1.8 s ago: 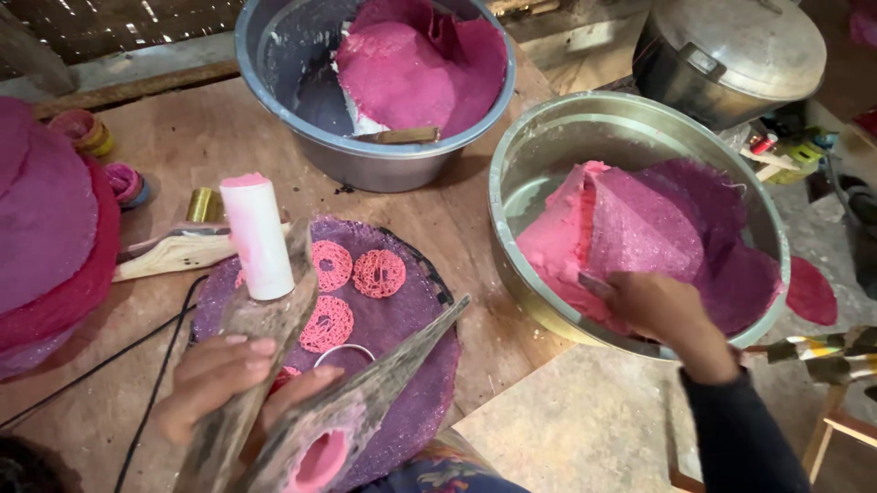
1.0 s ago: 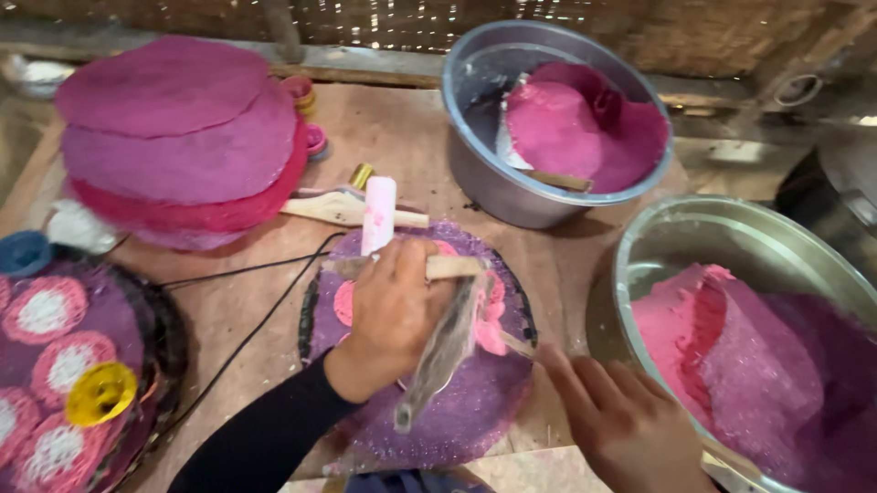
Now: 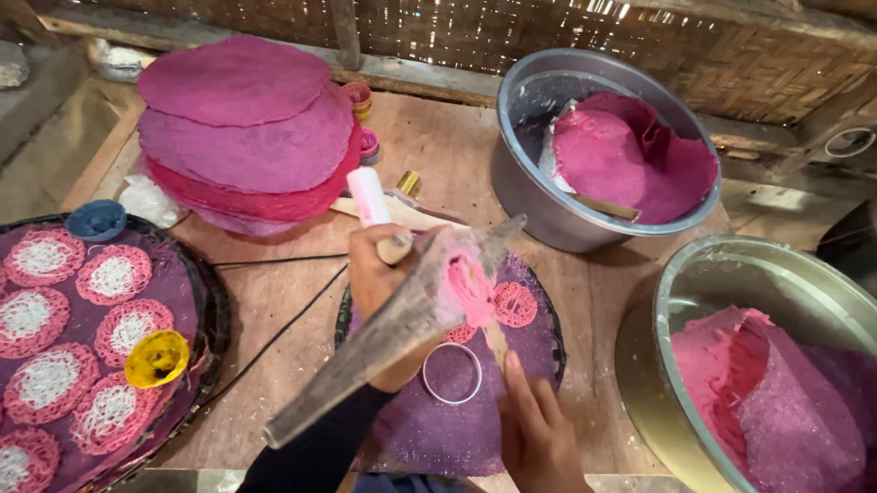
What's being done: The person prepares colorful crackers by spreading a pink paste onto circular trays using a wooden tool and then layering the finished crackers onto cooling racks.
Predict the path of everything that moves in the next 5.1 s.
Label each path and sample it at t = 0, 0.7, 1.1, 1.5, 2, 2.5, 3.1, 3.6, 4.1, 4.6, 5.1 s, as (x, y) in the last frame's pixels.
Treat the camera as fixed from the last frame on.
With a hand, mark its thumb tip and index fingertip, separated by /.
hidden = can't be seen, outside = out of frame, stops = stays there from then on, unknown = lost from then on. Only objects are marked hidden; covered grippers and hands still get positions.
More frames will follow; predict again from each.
dark wooden press handle with red barrel: (425, 304) (430, 300) (401, 277) (389, 281) (424, 349) (442, 398) (574, 321) (545, 342) (415, 369) (388, 370) (420, 380)
pale wooden plunger with white piston: (384, 236) (385, 233) (472, 305) (513, 380) (604, 335) (509, 399) (647, 351) (601, 355) (452, 329) (426, 353) (449, 358)
flat wooden spatula: (493, 333) (530, 378) (621, 413) (747, 461) (747, 461) (747, 461) (747, 461) hidden hidden hidden hidden
small round tray with purple cloth: (452, 356) (452, 356) (452, 356) (452, 356) (452, 356) (452, 356) (456, 346) (437, 355) (417, 355) stops
left hand: (444, 236)/(400, 235) (446, 246)/(403, 236) (451, 274)/(438, 243) (434, 284)/(440, 257) (478, 401)/(461, 354) (470, 445)/(463, 409) (352, 345)/(333, 338) (347, 287)/(337, 276) (245, 260)/(344, 229) (281, 289)/(303, 314) (311, 296)/(325, 319)
right hand: (510, 400)/(515, 360) (613, 431)/(608, 397) (735, 407)/(741, 380) (566, 365)/(506, 396) (566, 402)/(597, 336) (504, 484)/(527, 390) (596, 443)/(551, 374) (575, 450)/(546, 387) (542, 374)/(521, 407) (492, 377)/(490, 387) (507, 381)/(523, 407)

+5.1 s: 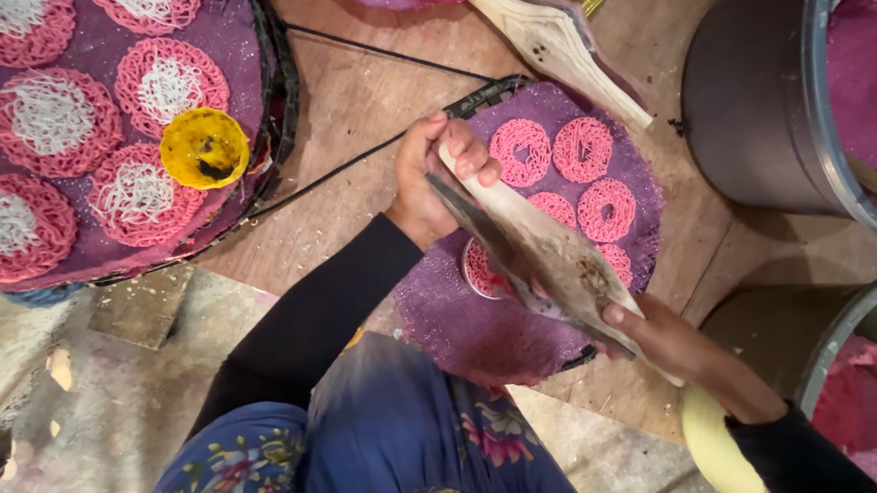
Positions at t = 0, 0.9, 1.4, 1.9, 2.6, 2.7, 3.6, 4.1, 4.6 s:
dark wooden press handle with red barrel: (518, 267) (498, 256) (549, 232) (404, 221) (432, 212) (434, 215) (371, 225) (309, 252) (343, 208)
pale wooden plunger with white piston: (565, 260) (547, 255) (612, 215) (459, 175) (478, 168) (476, 168) (418, 171) (335, 191) (364, 147)
white ring mold: (493, 267) (493, 267) (493, 267) (494, 263) (497, 270) (497, 271) (445, 309) (693, 193) (693, 193)
left hand: (437, 112)/(444, 152) (418, 105)/(425, 146) (569, 257)/(567, 223) (494, 241)/(468, 166) (498, 238)/(481, 183) (498, 239)/(485, 188) (456, 241)/(429, 180) (404, 235)/(348, 170) (427, 195)/(389, 141)
right hand: (606, 307)/(595, 330) (589, 306)/(616, 343) (645, 301)/(597, 273) (500, 298)/(527, 240) (498, 308)/(530, 246) (490, 310)/(515, 240) (451, 322)/(463, 234) (588, 220)/(609, 188) (675, 242)/(659, 238)

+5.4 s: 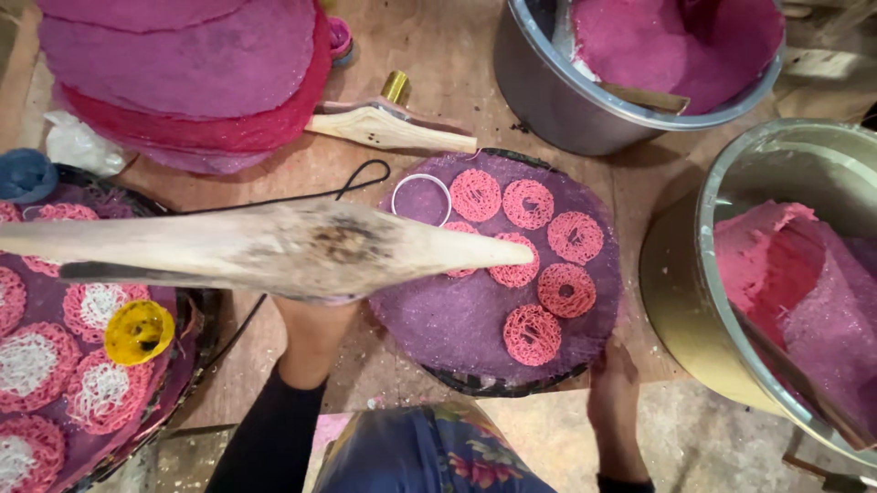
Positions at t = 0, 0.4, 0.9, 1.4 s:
dark wooden press handle with red barrel: (308, 294) (401, 253) (448, 374) (436, 336)
pale wooden plunger with white piston: (322, 246) (433, 309) (538, 278) hidden
left hand: (373, 271)/(318, 227) (486, 319)/(494, 264) (448, 331)/(440, 300) (481, 380)/(498, 309)
right hand: (607, 345)/(606, 330) (602, 277)/(590, 245) (501, 264)/(523, 211) unknown

